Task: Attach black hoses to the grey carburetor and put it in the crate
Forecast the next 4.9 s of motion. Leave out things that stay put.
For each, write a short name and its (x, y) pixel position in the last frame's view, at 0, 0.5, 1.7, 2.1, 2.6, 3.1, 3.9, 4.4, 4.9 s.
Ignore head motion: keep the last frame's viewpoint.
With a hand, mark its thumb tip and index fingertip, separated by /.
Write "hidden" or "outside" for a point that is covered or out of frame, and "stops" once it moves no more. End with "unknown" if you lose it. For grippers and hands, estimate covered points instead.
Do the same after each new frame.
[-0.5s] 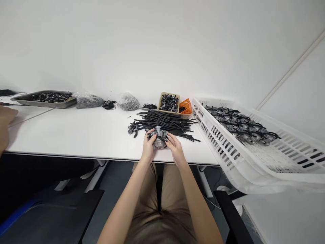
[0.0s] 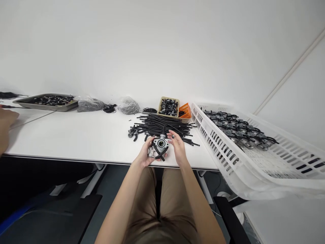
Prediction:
grey carburetor with black hoses: (160, 146) (161, 151) (295, 128) (247, 143) (244, 145) (244, 146) (242, 145) (244, 147) (240, 144)
left hand: (156, 136)/(163, 139) (158, 139)/(163, 141) (161, 139)/(165, 137) (162, 140)/(166, 138) (164, 141)/(167, 139) (166, 143)/(168, 141) (169, 145)/(169, 143) stops
right hand: (171, 136)/(169, 131) (166, 136)/(166, 130) (278, 139)/(302, 119) (247, 150)/(241, 139) (245, 152)/(237, 140) (246, 153)/(234, 139) (243, 150)/(234, 138) (246, 152)/(240, 142) (243, 149)/(239, 140)

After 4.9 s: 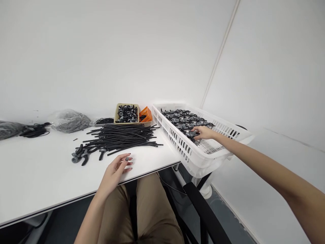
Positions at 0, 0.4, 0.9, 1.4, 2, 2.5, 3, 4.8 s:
left hand: (129, 157)/(131, 155) (128, 158)/(130, 155) (127, 158)/(130, 156) (127, 158)/(130, 156) (127, 159)/(130, 156) (128, 159)/(131, 156) (128, 160)/(131, 156) (127, 153)/(136, 149)
right hand: (194, 139)/(191, 132) (195, 139)/(192, 133) (194, 139)/(192, 133) (198, 142)/(192, 129) (193, 147)/(185, 129) (192, 146)/(185, 129) (190, 146)/(182, 130) (118, 155)/(111, 158)

